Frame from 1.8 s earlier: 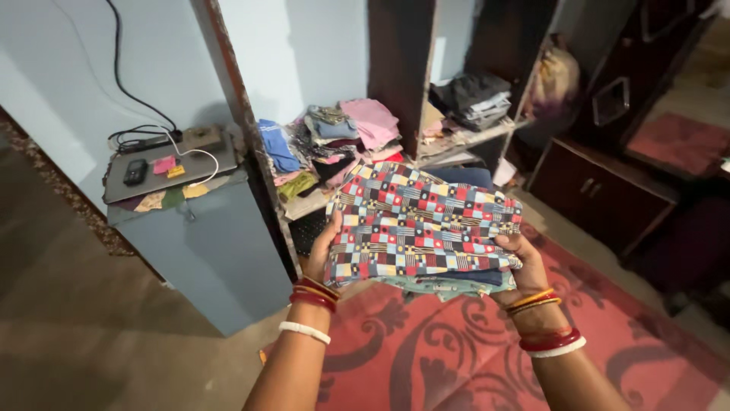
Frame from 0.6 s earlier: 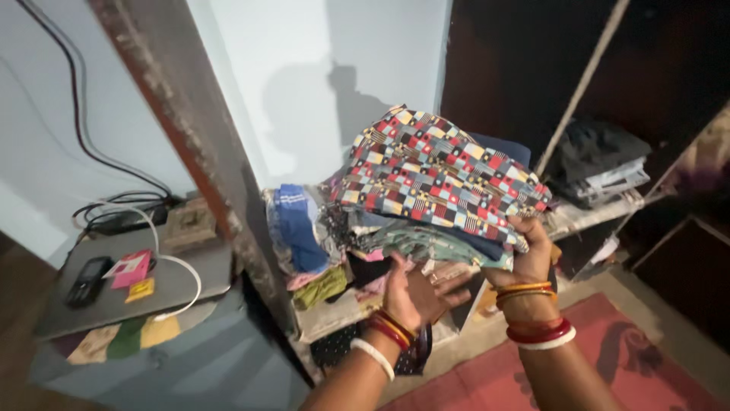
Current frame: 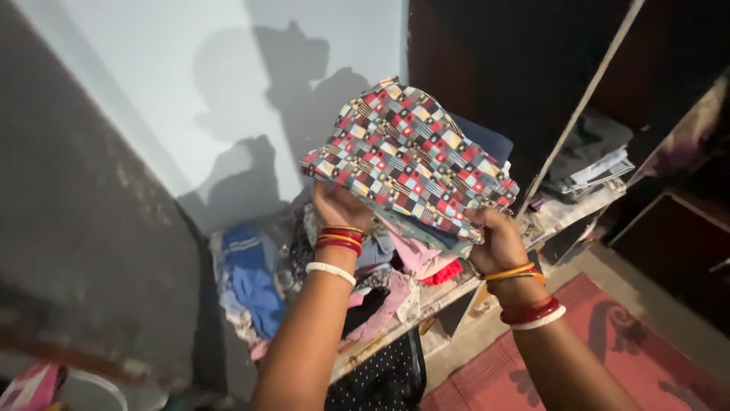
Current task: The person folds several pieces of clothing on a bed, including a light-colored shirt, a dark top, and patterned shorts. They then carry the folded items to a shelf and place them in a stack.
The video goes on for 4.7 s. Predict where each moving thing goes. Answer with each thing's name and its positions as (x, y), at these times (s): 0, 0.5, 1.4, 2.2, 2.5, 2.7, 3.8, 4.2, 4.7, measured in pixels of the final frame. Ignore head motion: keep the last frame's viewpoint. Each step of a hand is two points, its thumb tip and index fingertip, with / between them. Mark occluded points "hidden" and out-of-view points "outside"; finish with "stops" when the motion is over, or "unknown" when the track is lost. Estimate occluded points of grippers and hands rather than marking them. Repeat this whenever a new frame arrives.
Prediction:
folded clothes stack with multicolored checkered top: (411, 166) (426, 186) (438, 188) (441, 197) (445, 202) (444, 196) (412, 194) stops
left hand: (319, 174)/(349, 157) (359, 180)/(378, 177) (432, 188)/(436, 168) (443, 209)/(434, 171) (449, 203)/(436, 166) (451, 201)/(436, 163) (433, 210)/(416, 178) (417, 237)/(400, 199) (411, 286)/(396, 240)
right hand: (474, 218)/(464, 204) (473, 231)/(473, 224) (449, 205)/(449, 182) (445, 223)/(462, 187) (444, 226)/(462, 185) (439, 227)/(461, 189) (452, 222)/(469, 186) (458, 234)/(479, 194) (475, 286)/(509, 248)

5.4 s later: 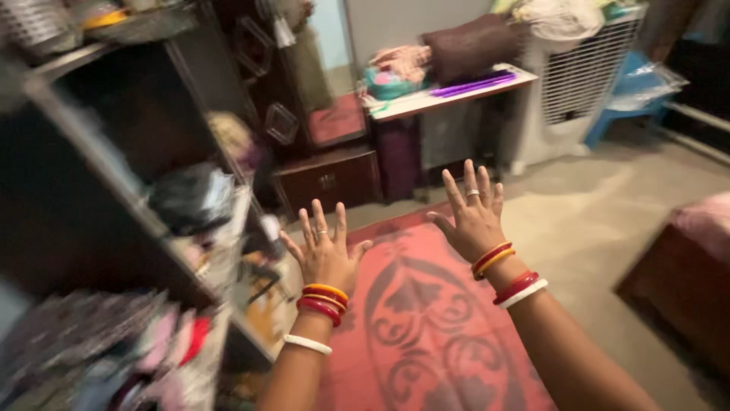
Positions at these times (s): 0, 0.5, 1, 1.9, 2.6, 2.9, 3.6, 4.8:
left hand: (368, 241)/(338, 202) (654, 225)/(639, 168) outside outside unknown
right hand: (429, 216)/(446, 172) outside outside unknown

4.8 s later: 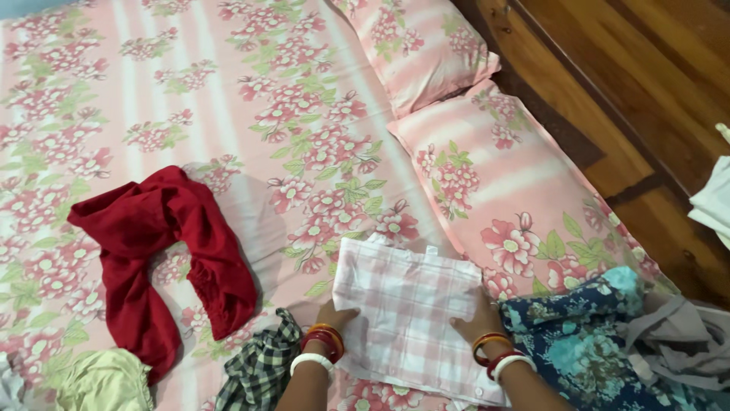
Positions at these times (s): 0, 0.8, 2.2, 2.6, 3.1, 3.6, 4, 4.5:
folded pink and white plaid shirt: (411, 320) (440, 307) outside outside hidden hidden hidden hidden
left hand: (355, 309)/(346, 302) (425, 339)/(444, 318) outside outside unknown
right hand: (452, 321)/(474, 290) (439, 313)/(427, 301) outside outside outside unknown

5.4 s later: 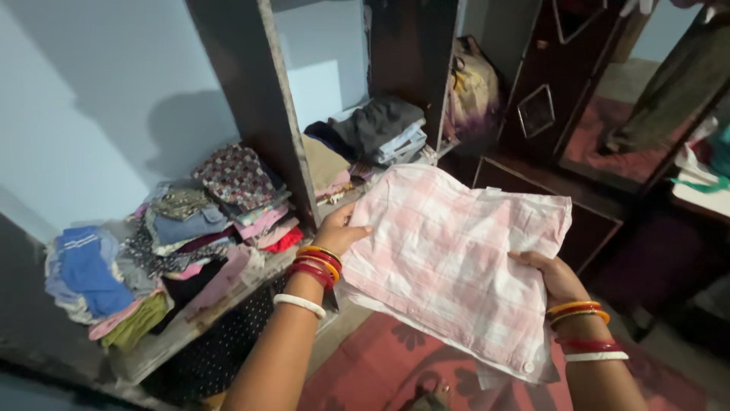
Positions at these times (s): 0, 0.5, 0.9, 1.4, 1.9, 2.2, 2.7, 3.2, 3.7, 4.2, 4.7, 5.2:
folded pink and white plaid shirt: (454, 263) (418, 149) (405, 118) (332, 76) (292, 125) (290, 118) (286, 119) (303, 118) (308, 128) (329, 126) stops
left hand: (371, 228)/(371, 205) (361, 185)/(358, 162) (342, 155)/(341, 137) (282, 93)/(281, 82) (291, 177)/(282, 172) (299, 169)/(285, 160) (290, 198)/(282, 178) (307, 196)/(299, 189) (313, 201)/(293, 182) (352, 187)/(332, 168) (403, 187)/(386, 166) (443, 189)/(435, 159)
right hand: (517, 254)/(503, 254) (469, 194)/(459, 197) (438, 177)/(432, 179) (354, 145)/(348, 146) (323, 185)/(322, 181) (314, 177)/(309, 160) (327, 182)/(316, 173) (329, 194)/(312, 178) (344, 190)/(341, 173) (396, 177)/(399, 157) (449, 192)/(459, 172) (496, 198)/(514, 176)

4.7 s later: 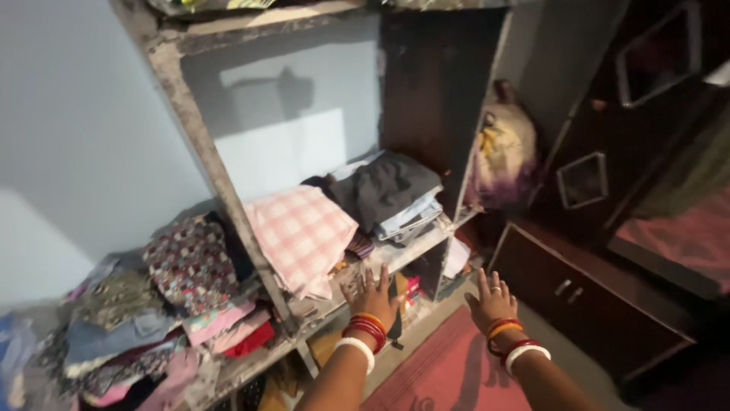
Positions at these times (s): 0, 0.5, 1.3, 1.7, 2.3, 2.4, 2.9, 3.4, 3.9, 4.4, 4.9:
left hand: (401, 297)/(383, 262) (455, 316)/(448, 271) outside unknown
right hand: (466, 295)/(481, 268) (531, 328)/(559, 302) outside unknown

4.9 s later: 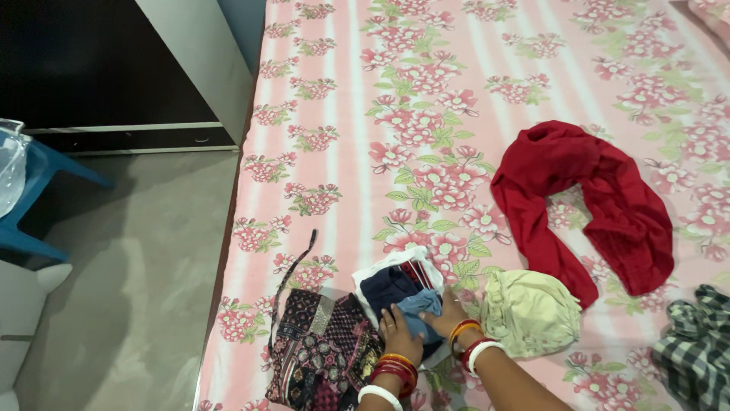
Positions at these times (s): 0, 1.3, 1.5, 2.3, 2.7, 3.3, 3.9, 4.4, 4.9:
folded stack of navy, blue and white clothes: (405, 303) outside outside hidden hidden hidden hidden hidden hidden
left hand: (421, 336)/(390, 305) outside outside unknown
right hand: (422, 317)/(450, 284) outside/(342, 403) outside unknown

